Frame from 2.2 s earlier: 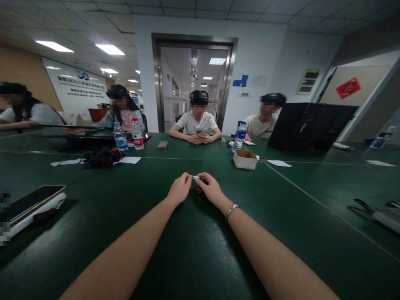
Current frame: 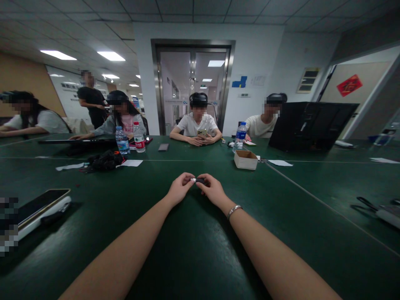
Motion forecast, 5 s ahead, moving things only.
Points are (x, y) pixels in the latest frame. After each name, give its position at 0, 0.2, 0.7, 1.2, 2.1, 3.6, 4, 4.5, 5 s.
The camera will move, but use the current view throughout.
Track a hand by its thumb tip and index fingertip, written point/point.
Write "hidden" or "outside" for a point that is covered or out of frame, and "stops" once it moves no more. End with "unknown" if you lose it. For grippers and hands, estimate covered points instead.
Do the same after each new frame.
left hand: (195, 181)/(194, 179) (195, 181)/(194, 178) (193, 179)/(193, 180) (197, 183)/(195, 178) (195, 179)/(194, 181) (194, 178)/(193, 184) (193, 180)/(194, 178) (191, 175)/(188, 190) (192, 180)/(193, 181)

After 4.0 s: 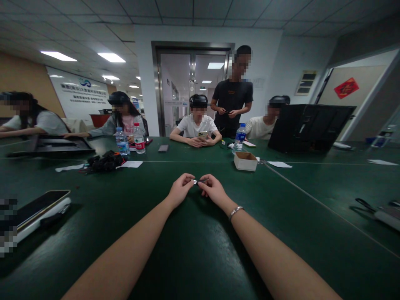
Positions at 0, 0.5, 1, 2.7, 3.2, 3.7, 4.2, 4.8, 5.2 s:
small dark USB drive with silver plug: (198, 182) (196, 185) (198, 185) (78, 209) (79, 210) hidden hidden hidden hidden
left hand: (194, 181)/(195, 179) (191, 176)/(189, 191) (192, 181)/(193, 182) (78, 212)/(77, 207) (88, 208)/(88, 208) (103, 196)/(102, 199) stops
right hand: (198, 183)/(201, 181) (195, 190)/(196, 184) (196, 188)/(197, 185) (312, 204)/(310, 207) (315, 204)/(314, 208) (325, 199)/(326, 211) (327, 193)/(328, 200) (338, 195)/(338, 198) (338, 196)/(328, 202)

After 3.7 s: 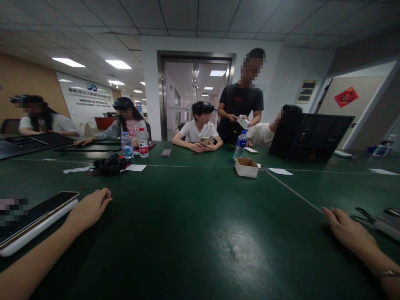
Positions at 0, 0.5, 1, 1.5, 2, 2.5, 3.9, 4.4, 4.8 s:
left hand: (109, 198)/(108, 201) (108, 198)/(107, 200) (108, 198)/(107, 200) (108, 198)/(107, 200) (108, 198)/(107, 200) (112, 198)/(113, 198) (198, 184)/(194, 183) (200, 186)/(199, 184) (198, 188)/(197, 187)
right hand: (323, 208)/(325, 219) (325, 202)/(327, 209) (336, 204)/(336, 206) (336, 205)/(326, 210) (324, 206)/(323, 212) (316, 209)/(321, 209) (203, 184)/(199, 183) (199, 187)/(200, 184) (197, 193)/(199, 186)

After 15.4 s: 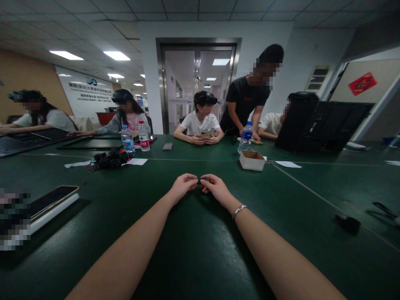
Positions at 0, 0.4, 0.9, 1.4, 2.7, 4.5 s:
left hand: (199, 179)/(197, 179) (198, 176)/(198, 183) (195, 175)/(196, 181) (197, 175)/(196, 186) (197, 178)/(196, 177) (179, 171)/(180, 182)
right hand: (200, 181)/(200, 179) (200, 180)/(201, 178) (201, 180)/(200, 178) (201, 180)/(200, 178) (200, 181)/(200, 179) (193, 188)/(197, 174)

